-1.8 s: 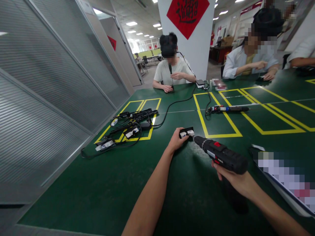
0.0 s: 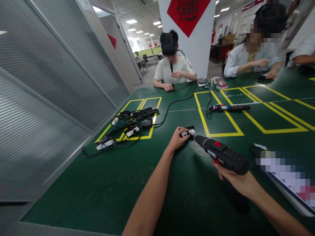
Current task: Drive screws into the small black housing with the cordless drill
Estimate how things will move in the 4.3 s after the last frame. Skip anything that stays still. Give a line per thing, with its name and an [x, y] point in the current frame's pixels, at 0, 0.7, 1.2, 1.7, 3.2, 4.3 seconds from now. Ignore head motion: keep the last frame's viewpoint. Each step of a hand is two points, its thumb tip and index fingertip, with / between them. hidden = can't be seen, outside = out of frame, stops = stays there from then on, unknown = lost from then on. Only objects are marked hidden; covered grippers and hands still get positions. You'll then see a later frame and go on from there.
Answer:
right hand: [216, 165]/[216, 171] [216, 166]/[217, 174] [216, 165]/[223, 178] unknown

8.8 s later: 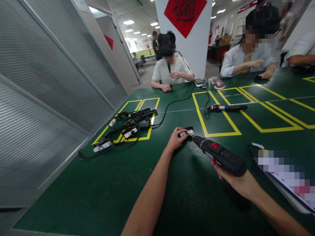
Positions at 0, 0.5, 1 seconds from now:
left hand: [187, 135]/[188, 132] [187, 136]/[188, 132] [187, 136]/[183, 126]

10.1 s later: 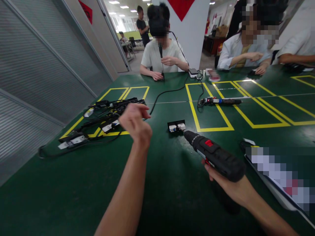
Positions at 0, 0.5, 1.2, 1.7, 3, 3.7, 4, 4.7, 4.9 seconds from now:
right hand: [207, 167]/[204, 156] [208, 167]/[203, 159] [208, 167]/[206, 169] [207, 166]/[206, 172] [208, 166]/[213, 179] [209, 165]/[213, 179] [210, 166]/[215, 182] [211, 165]/[212, 178] [210, 164]/[207, 171]

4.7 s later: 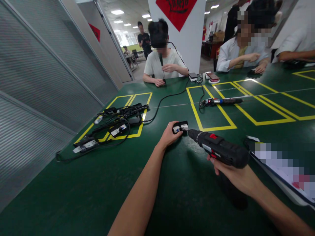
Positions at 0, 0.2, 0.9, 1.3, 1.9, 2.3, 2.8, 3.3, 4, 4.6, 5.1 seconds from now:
right hand: [213, 159]/[216, 172] [212, 159]/[210, 165] [211, 159]/[211, 168] [210, 161]/[207, 162] [211, 161]/[215, 171] [211, 160]/[213, 169] [212, 159]/[211, 167] [212, 160]/[217, 175] [212, 160]/[219, 175] [210, 161]/[216, 173] [211, 159]/[211, 166]

